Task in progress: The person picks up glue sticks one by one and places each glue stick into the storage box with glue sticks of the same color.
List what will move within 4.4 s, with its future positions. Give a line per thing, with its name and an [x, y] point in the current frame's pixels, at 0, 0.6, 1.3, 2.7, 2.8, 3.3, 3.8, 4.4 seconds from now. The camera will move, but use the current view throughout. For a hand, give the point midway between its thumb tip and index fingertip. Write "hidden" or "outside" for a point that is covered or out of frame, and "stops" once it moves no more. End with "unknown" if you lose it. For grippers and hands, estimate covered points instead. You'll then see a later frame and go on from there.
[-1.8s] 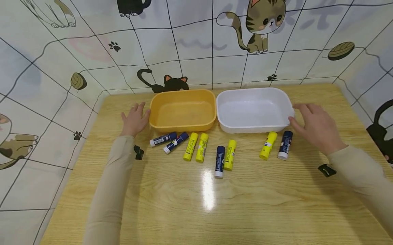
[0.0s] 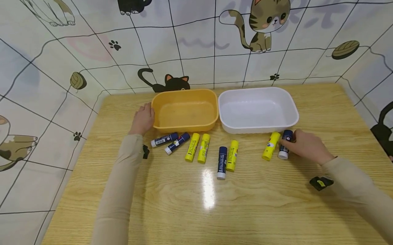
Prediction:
dark blue glue stick: [286, 144] [292, 145] [277, 148] [228, 135] [224, 132] [206, 123] [193, 112] [191, 106]
right hand: [290, 144] [293, 140] [276, 144] [228, 131] [225, 129] [209, 119] [199, 109] [196, 105]

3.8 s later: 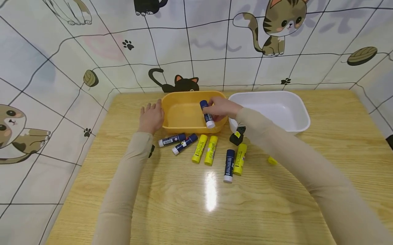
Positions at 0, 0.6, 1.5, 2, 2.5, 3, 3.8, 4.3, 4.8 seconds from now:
dark blue glue stick: [207, 114] [205, 109] [219, 113] stops
yellow glue stick: [272, 161] [272, 161] [272, 161] [272, 161] [272, 161] [272, 161] [272, 161] [272, 161] [283, 153]
right hand: [208, 110] [205, 106] [211, 107] [215, 106] [221, 111] [228, 124] [262, 147] [275, 156] [278, 156]

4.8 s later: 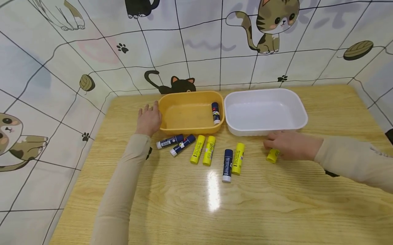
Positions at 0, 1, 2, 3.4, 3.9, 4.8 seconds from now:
yellow glue stick: [274, 153] [265, 156] [252, 146] [242, 114] [238, 117] [231, 118]
right hand: [276, 154] [270, 153] [259, 140] [245, 118] [239, 121] [238, 119]

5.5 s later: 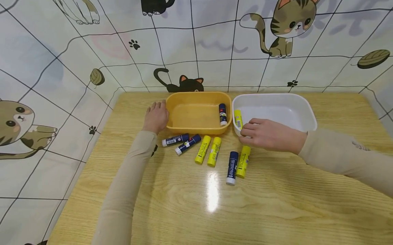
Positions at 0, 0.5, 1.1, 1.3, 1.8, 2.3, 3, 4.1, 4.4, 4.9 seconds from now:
yellow glue stick: [244, 162] [244, 162] [244, 162] [244, 162] [243, 161] [240, 160] [240, 160] [247, 153] [250, 150] [258, 139]
right hand: [250, 139] [251, 151] [254, 156] [254, 158] [250, 161] [244, 159] [239, 154] [244, 147] [248, 144] [254, 133]

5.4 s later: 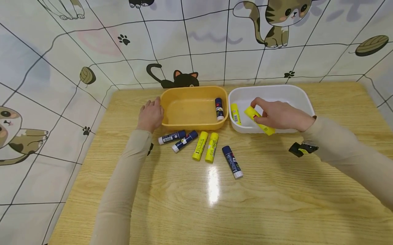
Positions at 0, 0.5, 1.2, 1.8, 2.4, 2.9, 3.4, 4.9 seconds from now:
yellow glue stick: [260, 120] [255, 114] [244, 106] [243, 112] stops
right hand: [255, 115] [251, 107] [244, 101] [246, 107] [245, 103] [243, 106] [240, 117] [233, 157]

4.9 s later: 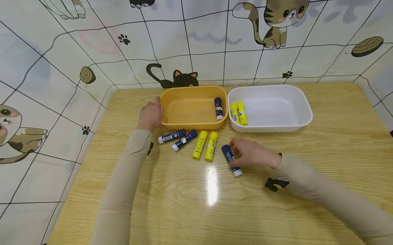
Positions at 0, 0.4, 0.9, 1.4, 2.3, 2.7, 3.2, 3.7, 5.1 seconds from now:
dark blue glue stick: [232, 161] [229, 162] [228, 163] [229, 162] [227, 149] [224, 144] [221, 131] [215, 123] [209, 104]
right hand: [232, 156] [228, 156] [225, 158] [226, 158] [224, 143] [222, 138] [220, 126] [214, 117] [209, 100]

